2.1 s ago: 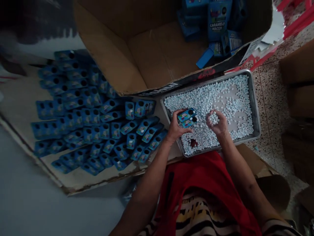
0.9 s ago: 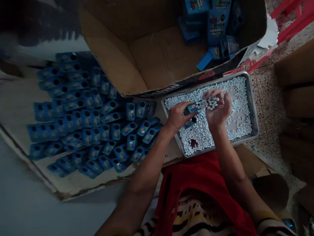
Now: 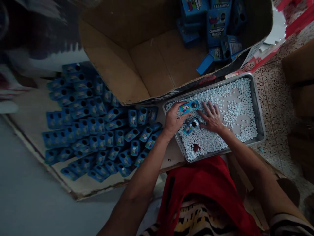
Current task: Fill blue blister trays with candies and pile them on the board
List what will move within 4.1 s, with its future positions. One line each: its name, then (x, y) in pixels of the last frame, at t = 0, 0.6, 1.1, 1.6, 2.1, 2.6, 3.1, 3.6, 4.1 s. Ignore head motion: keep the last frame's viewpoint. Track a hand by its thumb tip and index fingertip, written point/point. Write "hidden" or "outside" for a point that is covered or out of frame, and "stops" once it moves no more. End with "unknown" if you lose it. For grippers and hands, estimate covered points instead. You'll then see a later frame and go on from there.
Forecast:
blue candy box: (188, 108) (198, 109) (206, 116) (213, 123) (214, 125) (214, 124) (213, 125) (197, 136) (161, 160)
blue candy box: (191, 126) (191, 126) (191, 126) (191, 126) (191, 126) (191, 126) (191, 126) (191, 126) (178, 128)
left hand: (191, 112)/(187, 104) (199, 114)/(197, 104) (208, 122)/(206, 112) (214, 126)/(213, 118) (214, 127)/(215, 120) (215, 129)/(213, 122) (214, 129)/(212, 121) (199, 142)/(195, 132) (164, 161)/(159, 160)
right hand: (200, 125)/(200, 114) (235, 103)/(228, 109) (239, 101)/(230, 112) (235, 122)/(235, 123) (227, 126)/(220, 123) (226, 127)/(226, 123) (241, 125)/(236, 122) (221, 131)/(220, 126) (192, 121)/(178, 115)

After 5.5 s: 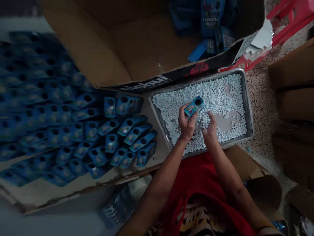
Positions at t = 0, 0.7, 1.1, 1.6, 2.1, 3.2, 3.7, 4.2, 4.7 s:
blue candy box: (194, 106) (181, 121) (180, 120) (181, 119) (179, 117) (178, 124) (181, 122) (166, 128) (165, 132)
left hand: (197, 112)/(190, 103) (185, 125)/(182, 116) (183, 124)/(180, 115) (184, 122)/(182, 114) (178, 120)/(175, 113) (180, 128)/(178, 120) (182, 126)/(180, 119) (168, 132)/(163, 125) (169, 136)/(163, 127)
right hand: (210, 112)/(204, 114) (207, 105)/(202, 112) (210, 97)/(198, 106) (205, 106)/(193, 115) (192, 99)/(200, 89) (195, 104)/(192, 115) (202, 123)/(204, 122) (192, 122)/(194, 121) (193, 125)/(193, 124)

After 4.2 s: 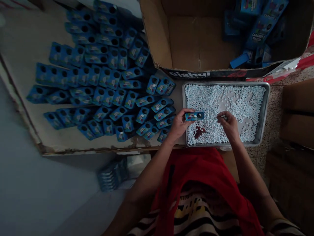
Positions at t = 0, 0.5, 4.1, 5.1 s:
blue candy box: hidden hidden (242, 11) (196, 115)
blue candy box: hidden hidden (266, 27) (199, 127)
left hand: (195, 120)/(192, 113) (195, 123)/(192, 115) (250, 15)/(243, 11) (195, 141)/(196, 123)
right hand: (218, 117)/(218, 117) (217, 120)/(216, 119) (246, 52)/(250, 36) (194, 141)/(203, 112)

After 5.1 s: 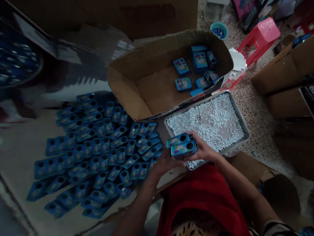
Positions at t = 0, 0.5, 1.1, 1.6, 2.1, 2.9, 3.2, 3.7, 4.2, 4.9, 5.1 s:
blue candy box: (178, 140) (167, 137) (175, 123) (174, 129) (190, 124) (192, 129) (193, 127) (193, 131) (189, 133) (191, 117) (199, 113)
blue candy box: (184, 149) (173, 143) (180, 128) (181, 130) (198, 124) (195, 134) (195, 133) (195, 136) (191, 139) (194, 121) (202, 118)
left hand: (185, 162)/(182, 146) (180, 145)/(171, 138) (186, 131)/(177, 125) (190, 130)/(177, 128) (203, 124)/(194, 120) (197, 137)/(189, 126) (200, 135)/(191, 125) (196, 138)/(191, 129) (195, 137)/(188, 128) (199, 124)/(187, 116) (208, 120)/(195, 113)
right hand: (182, 163)/(181, 136) (184, 123)/(181, 121) (215, 106)/(213, 101) (219, 122)/(218, 115) (209, 124)/(207, 117) (214, 116)/(207, 118) (211, 117)/(209, 119) (207, 120)/(201, 125) (199, 127)/(189, 131) (207, 108)/(207, 102) (211, 111)/(207, 108)

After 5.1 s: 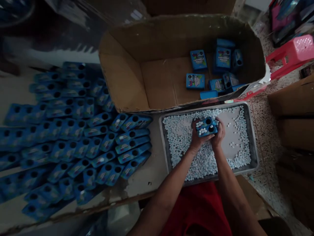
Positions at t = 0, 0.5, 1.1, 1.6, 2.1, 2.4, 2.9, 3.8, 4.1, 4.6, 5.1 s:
blue candy box: (205, 123) (193, 136) (188, 144) (177, 137) (181, 141) (184, 143) (184, 146) (180, 142) (179, 137) (174, 135) (185, 137)
blue candy box: (207, 130) (194, 144) (189, 149) (181, 144) (184, 148) (188, 151) (190, 152) (190, 149) stops
left hand: (213, 135)/(201, 122) (194, 147)/(190, 133) (189, 153)/(186, 140) (188, 148)/(174, 134) (186, 153)/(178, 140) (194, 156)/(182, 140) (186, 163)/(185, 138) (184, 148)/(181, 136) (183, 143)/(178, 132) (175, 139)/(171, 131) (186, 143)/(182, 131)
right hand: (220, 125)/(216, 119) (224, 130)/(222, 132) (200, 143)/(189, 151) (197, 167)/(195, 152) (200, 130)/(203, 130) (208, 130)/(203, 127) (207, 125)/(204, 126) (200, 139)/(192, 147) (185, 146)/(175, 153) (193, 126)/(200, 117) (221, 126)/(214, 133)

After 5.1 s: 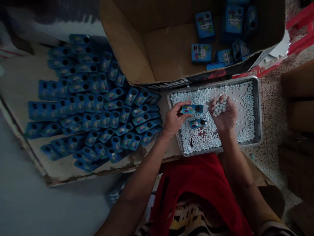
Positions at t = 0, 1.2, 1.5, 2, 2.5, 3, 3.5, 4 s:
blue candy box: (192, 109) (176, 118) (159, 140) stops
blue candy box: (198, 123) (198, 123) (198, 123) (196, 125) (196, 122) (196, 120) (200, 119) (191, 122)
left hand: (193, 113)/(189, 104) (174, 124)/(169, 116) (160, 143)/(150, 143) (198, 128)/(194, 121) (201, 123)/(195, 118) (197, 122)/(195, 117) (201, 122)/(197, 116) (193, 127)/(189, 118)
right hand: (228, 95)/(220, 104) (202, 119)/(194, 106) (201, 112)/(201, 105) (229, 104)/(224, 107) (218, 106)/(214, 110) (215, 106)/(210, 119) (220, 123)/(223, 120) (203, 126)/(199, 126)

